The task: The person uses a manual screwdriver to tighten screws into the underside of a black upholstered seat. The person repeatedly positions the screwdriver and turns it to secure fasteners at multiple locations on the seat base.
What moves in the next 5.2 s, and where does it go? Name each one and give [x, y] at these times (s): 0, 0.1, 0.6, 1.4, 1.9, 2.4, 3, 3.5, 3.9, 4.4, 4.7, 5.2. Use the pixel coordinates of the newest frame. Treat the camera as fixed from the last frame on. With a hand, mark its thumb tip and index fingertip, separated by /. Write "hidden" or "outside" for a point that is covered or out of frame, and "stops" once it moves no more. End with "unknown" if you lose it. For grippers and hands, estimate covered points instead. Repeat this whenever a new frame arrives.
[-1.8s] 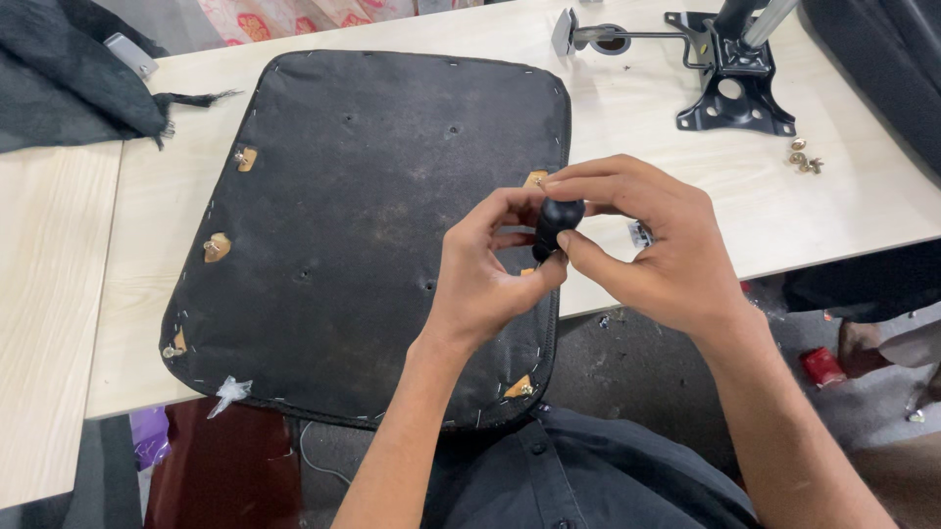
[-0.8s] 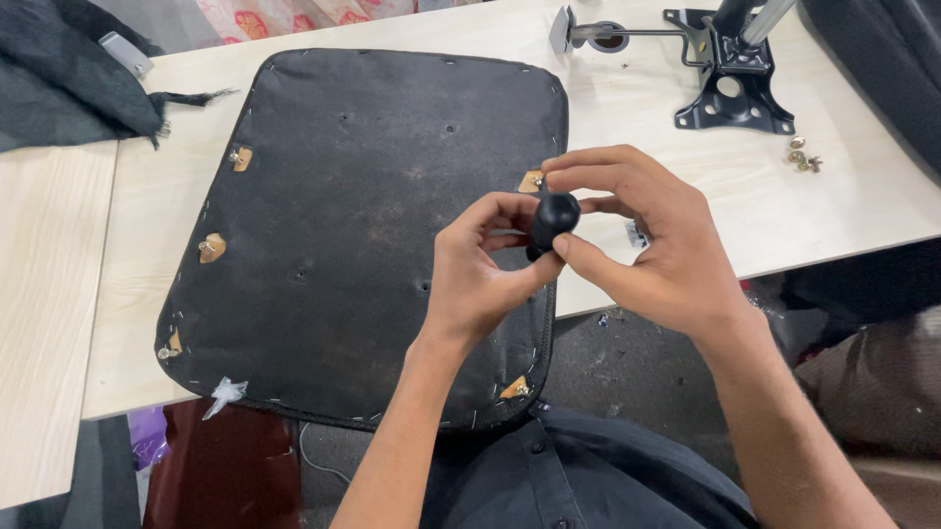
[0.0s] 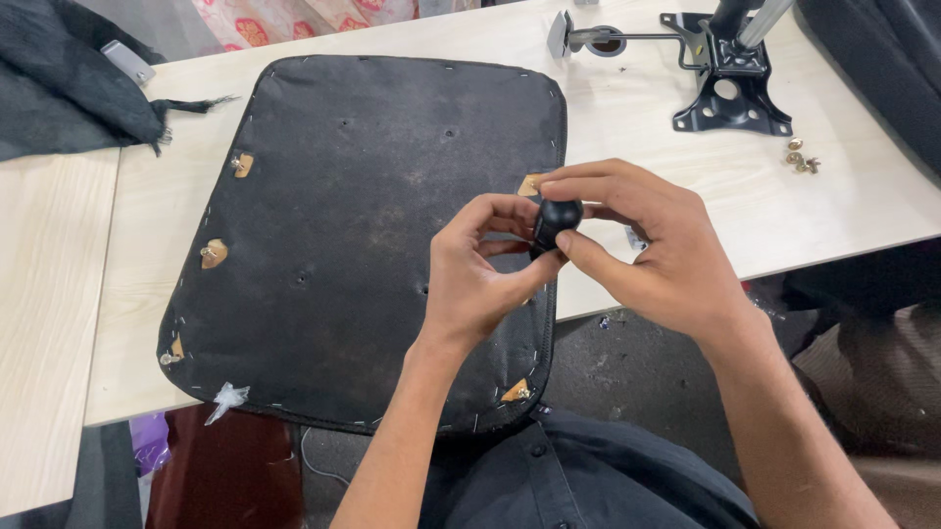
black-handled screwdriver: [550, 229] [549, 227] [548, 226] [548, 235] [557, 225] [538, 226] [545, 228] [559, 227] [558, 231] [562, 229] [571, 222] [570, 224]
left hand: [565, 252]/[544, 213] [565, 253]/[543, 210] [572, 260]/[542, 214] [575, 260]/[551, 220] [534, 306]/[517, 255] [565, 258]/[544, 215] [576, 252]/[561, 207] [597, 240]/[591, 224] [581, 256]/[587, 251] [597, 254]/[593, 244] [608, 251]/[602, 227] [610, 251]/[614, 229]
right hand: [562, 241]/[548, 196] [554, 239]/[546, 188] [551, 238]/[548, 185] [562, 247]/[538, 195] [560, 219]/[571, 170] [561, 231]/[535, 180] [556, 233]/[546, 182] [558, 244]/[566, 197] [562, 245]/[547, 198] [550, 248]/[557, 201] [566, 237]/[581, 195] [564, 241]/[587, 203]

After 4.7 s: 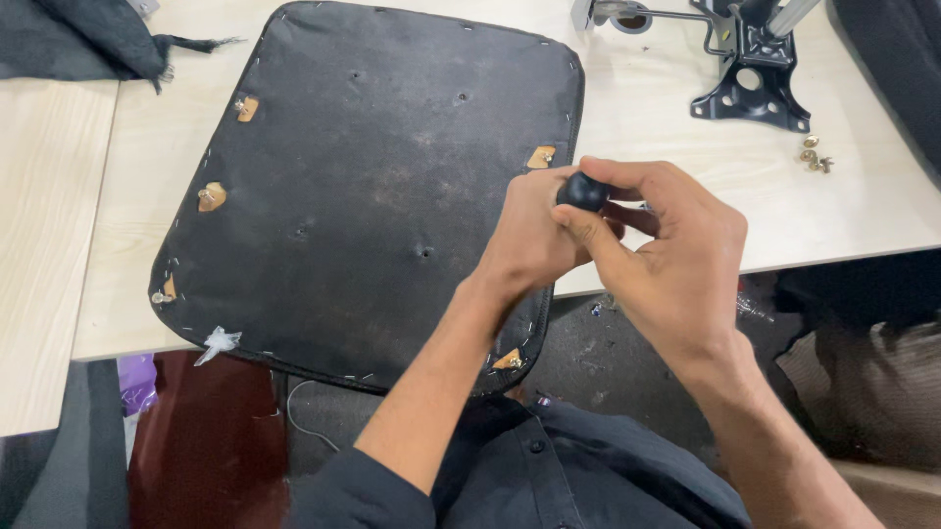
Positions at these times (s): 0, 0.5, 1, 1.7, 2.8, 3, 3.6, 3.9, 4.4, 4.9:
black-handled screwdriver: [576, 197] [574, 199] [567, 217] [537, 281] [550, 318] [550, 319] [552, 302] [550, 314] [558, 309] [557, 310]
left hand: [610, 230]/[605, 205] [612, 230]/[617, 208] [501, 266]/[509, 241] [506, 354]/[497, 332] [526, 326]/[517, 316] [527, 325]/[519, 318] [568, 325]/[549, 281] [565, 340]/[553, 287] [559, 337]/[548, 286] [561, 328]/[549, 283]
right hand: [571, 210]/[590, 167] [568, 214]/[595, 176] [594, 201]/[615, 157] [557, 272]/[566, 223] [548, 309]/[582, 274] [547, 307]/[561, 267] [543, 317]/[579, 276] [557, 339]/[559, 288] [559, 325]/[581, 280] [558, 336]/[575, 280]

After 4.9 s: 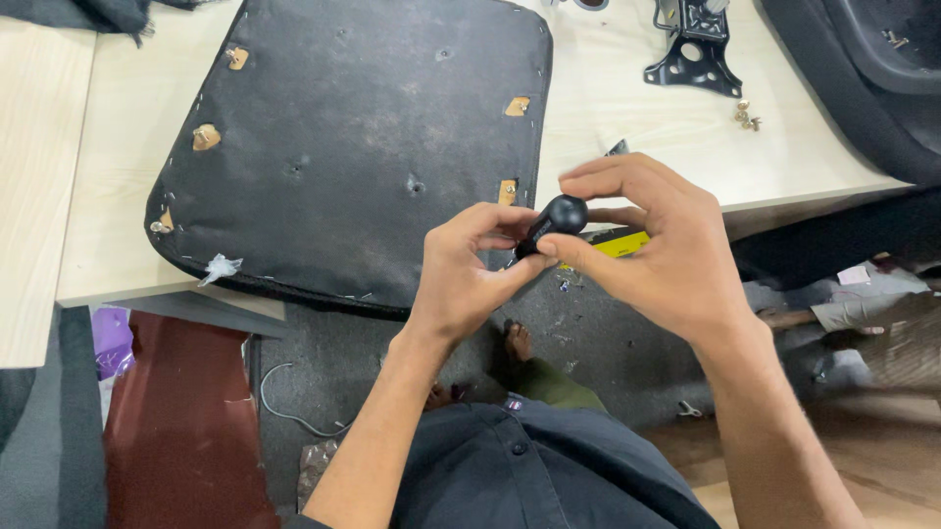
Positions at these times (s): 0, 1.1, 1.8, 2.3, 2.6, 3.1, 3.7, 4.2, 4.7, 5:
left hand: [550, 254]/[539, 213] [551, 260]/[536, 210] [546, 257]/[539, 211] [544, 257]/[541, 211] [547, 255]/[538, 208] [544, 259]/[536, 209] [548, 261]/[529, 213] [549, 258]/[525, 218] [497, 296]/[485, 260] [495, 289]/[489, 280]
right hand: [551, 241]/[567, 186] [546, 236]/[556, 187] [551, 246]/[548, 194] [551, 246]/[552, 188] [560, 246]/[552, 191] [551, 247]/[549, 194] [548, 248]/[560, 201] [549, 246]/[557, 196] [566, 237]/[552, 183] [550, 248]/[558, 192]

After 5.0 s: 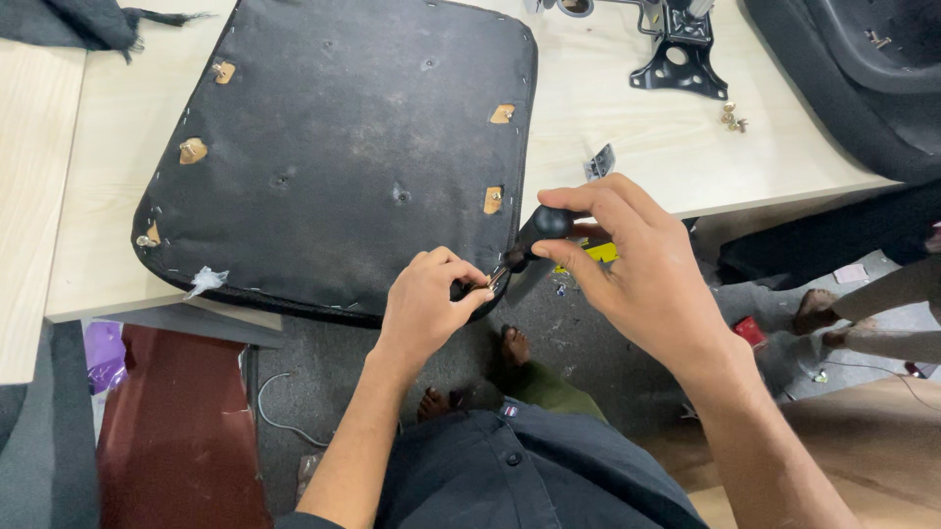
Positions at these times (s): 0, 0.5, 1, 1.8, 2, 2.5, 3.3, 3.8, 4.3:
black-handled screwdriver: [529, 242] [519, 235] [526, 235] [533, 247] [526, 242] [515, 245] [515, 242] [510, 242] [536, 223]
left hand: [489, 295]/[483, 286] [544, 257]/[514, 220] [555, 249]/[552, 254] [511, 300]/[496, 273] [499, 303]/[490, 280] [492, 293]/[489, 282] [491, 295]/[489, 286] [516, 288]/[495, 253] [558, 256]/[552, 256]
right hand: [539, 252]/[544, 197] [526, 242]/[525, 185] [516, 253]/[529, 201] [550, 260]/[531, 215] [534, 250]/[526, 201] [519, 258]/[491, 202] [518, 260]/[506, 193] [512, 259]/[505, 202] [524, 239]/[551, 189]

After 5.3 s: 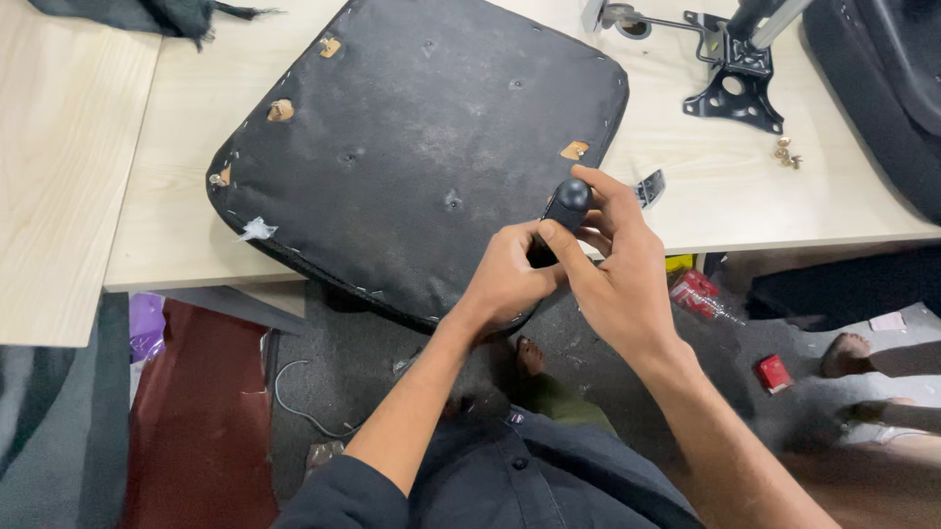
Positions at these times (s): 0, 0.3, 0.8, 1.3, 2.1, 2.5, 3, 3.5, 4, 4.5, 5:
black-handled screwdriver: [557, 222] [530, 206] [479, 254] [508, 233] [469, 260] [505, 191] [483, 185] [473, 282] [501, 215] [584, 185] [578, 205]
black upholstered seat: [419, 154] [413, 154] [412, 154] [384, 147] [385, 140] [427, 142] [424, 146] [417, 171] [417, 145] [416, 130] [420, 132]
left hand: [576, 264]/[578, 248] [487, 247]/[461, 215] [399, 222]/[356, 183] [417, 230]/[353, 197] [259, 278]/[250, 279] [398, 297]/[394, 292] [398, 298]/[394, 283] [425, 345]/[423, 334] [501, 313]/[495, 296] [533, 284]/[525, 253] [532, 278]/[527, 265]
right hand: [548, 228]/[576, 171] [524, 194]/[549, 130] [441, 255]/[452, 215] [478, 241]/[474, 215] [422, 266]/[431, 243] [461, 194]/[486, 187] [435, 179]/[457, 180] [436, 288]/[429, 261] [455, 226]/[454, 211] [592, 115]/[596, 125] [583, 174]/[591, 146]

